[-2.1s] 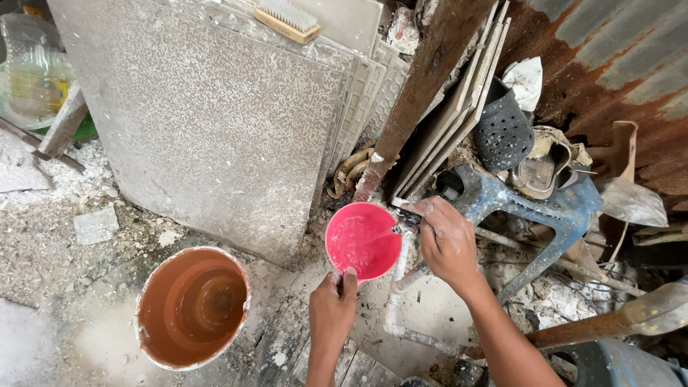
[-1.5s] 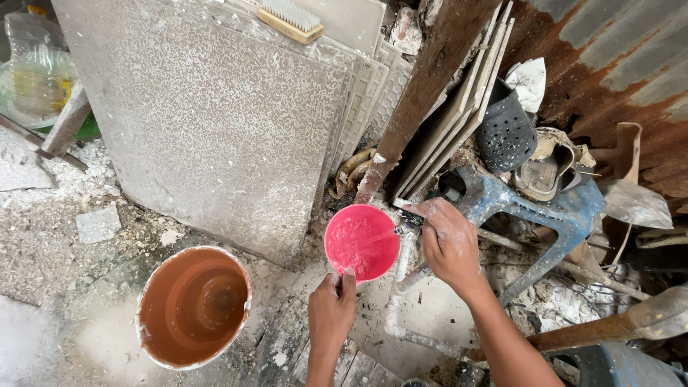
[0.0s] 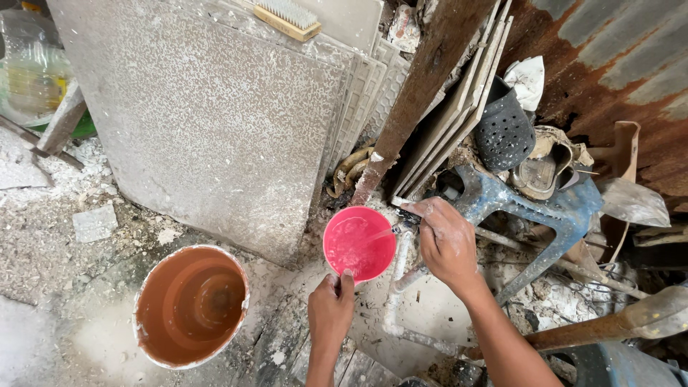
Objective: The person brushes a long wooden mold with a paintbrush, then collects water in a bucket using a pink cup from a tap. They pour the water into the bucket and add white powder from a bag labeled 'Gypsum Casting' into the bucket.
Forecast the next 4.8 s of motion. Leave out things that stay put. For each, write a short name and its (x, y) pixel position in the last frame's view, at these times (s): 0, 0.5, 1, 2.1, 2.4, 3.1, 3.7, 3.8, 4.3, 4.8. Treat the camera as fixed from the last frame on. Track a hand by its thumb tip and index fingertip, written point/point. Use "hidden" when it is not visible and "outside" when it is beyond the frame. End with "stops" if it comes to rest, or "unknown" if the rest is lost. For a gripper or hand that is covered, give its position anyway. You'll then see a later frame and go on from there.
pink plastic dipper cup: (359, 244) (360, 244) (357, 245) (359, 246) (359, 246) (361, 247) (360, 247) (357, 246) (296, 260) (170, 328)
left hand: (348, 274)/(348, 295) (348, 275)/(349, 294) (345, 276)/(347, 296) (346, 276)/(346, 292) (347, 276)/(346, 291) (349, 277)/(350, 294) (347, 278)/(348, 297) (344, 278)/(346, 298) (283, 297)/(279, 322) (183, 367)/outside
right hand: (429, 218)/(411, 207) (429, 219)/(411, 206) (429, 219)/(410, 206) (429, 219)/(410, 207) (430, 220)/(411, 207) (429, 218)/(410, 207) (436, 228)/(418, 236) (441, 234)/(424, 241) (448, 239)/(434, 245) (270, 300)/(266, 288)

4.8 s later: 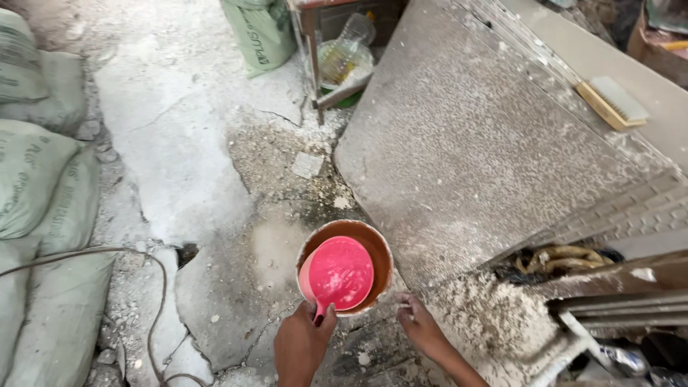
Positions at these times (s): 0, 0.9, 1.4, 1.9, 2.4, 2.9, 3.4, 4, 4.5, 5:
pink plastic dipper cup: (339, 273) (286, 253) (326, 243) (434, 259) (505, 276) (496, 253) (502, 249) (536, 223) outside (560, 326)
metal tap handle: (623, 358) (623, 358) (623, 358) (623, 358) (623, 358) (623, 358) (625, 352) (636, 356) (639, 358) (637, 351)
left hand: (332, 307)/(318, 319) (300, 297)/(289, 295) (333, 287)/(323, 277) (418, 312)/(423, 286) (480, 335)/(485, 312) (484, 326)/(489, 300) (487, 320)/(493, 293) (500, 287)/(516, 260) (603, 197)/(642, 161) (510, 357)/(502, 356)
right hand: (398, 308)/(397, 295) (417, 293)/(409, 288) (470, 307)/(459, 300) (516, 369)/(502, 353) outside outside/(680, 381) (643, 367)/(617, 351) (650, 370)/(619, 357) (648, 376)/(617, 370) (605, 332)/(633, 346)

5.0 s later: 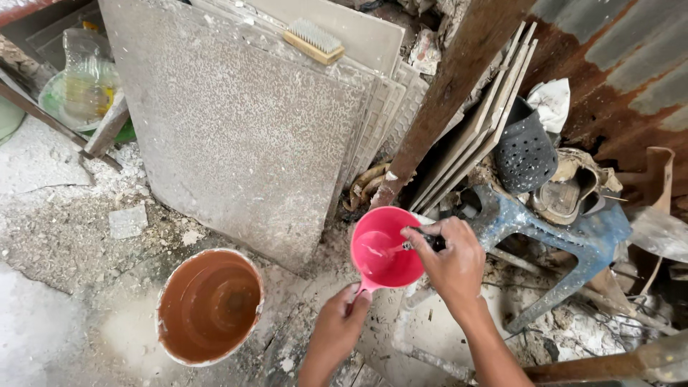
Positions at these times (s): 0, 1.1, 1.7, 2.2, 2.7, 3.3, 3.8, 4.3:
pink plastic dipper cup: (388, 247) (379, 255) (372, 257) (373, 258) (378, 259) (377, 260) (315, 256) (132, 325)
left hand: (364, 299)/(364, 299) (359, 305)/(356, 299) (352, 306)/(343, 297) (352, 304)/(342, 294) (354, 306)/(350, 301) (354, 305)/(350, 301) (295, 308)/(300, 310) (159, 367)/(149, 366)
right hand: (405, 238)/(426, 236) (405, 239)/(431, 239) (434, 236)/(419, 226) (435, 238)/(418, 229) (437, 242)/(418, 233) (440, 250)/(422, 254) (458, 265)/(443, 267) (303, 310)/(293, 318)

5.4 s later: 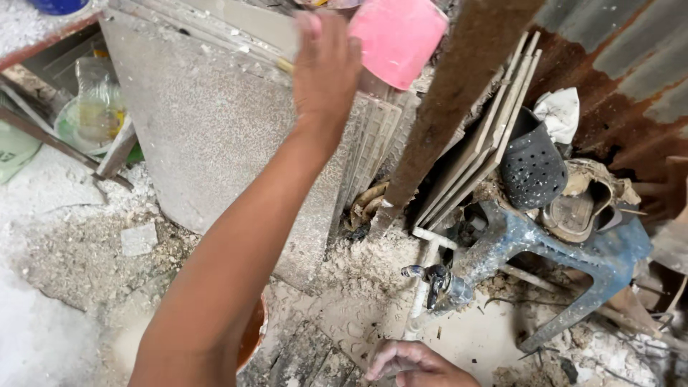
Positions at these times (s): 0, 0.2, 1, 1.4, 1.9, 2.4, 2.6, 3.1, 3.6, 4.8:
pink plastic dipper cup: (398, 38) (401, 55) (401, 55) (401, 55) hidden hidden hidden hidden hidden hidden
orange-brown bucket: (252, 331) (252, 331) (208, 347) hidden hidden hidden hidden outside outside outside
left hand: (325, 65)/(338, 26) (339, 87)/(360, 40) (148, 364)/(152, 382) unknown
right hand: (397, 378)/(378, 376) (352, 346)/(341, 348) (287, 314)/(296, 315) unknown

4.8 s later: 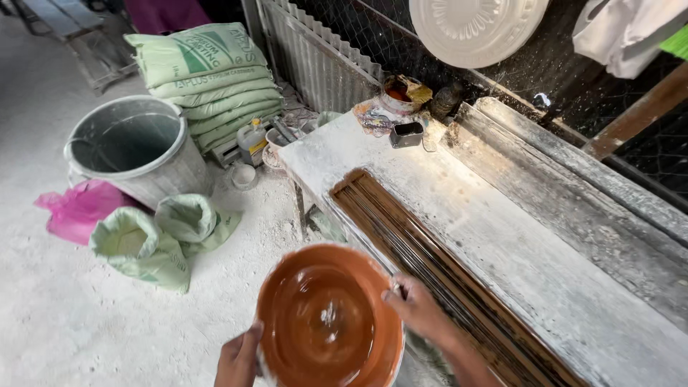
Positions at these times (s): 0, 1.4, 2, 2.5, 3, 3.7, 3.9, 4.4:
orange-brown bucket: (329, 317) (324, 168) (324, 159) (324, 147) (386, 133) (414, 144) stops
small black rectangular container: (406, 134) (402, 118) (449, 173) (456, 177) stops
left hand: (255, 324)/(268, 342) (285, 156)/(288, 171) (289, 122)/(289, 132) (296, 114)/(286, 127) (355, 102)/(353, 113) (376, 116)/(378, 131) (361, 122)/(364, 134) (301, 166)/(297, 166)
right hand: (384, 295)/(387, 291) (383, 124)/(390, 125) (433, 172)/(443, 174) (357, 124)/(359, 136) (423, 123)/(423, 135) (446, 129)/(454, 137) (447, 127)/(459, 136) (429, 199)/(432, 200)

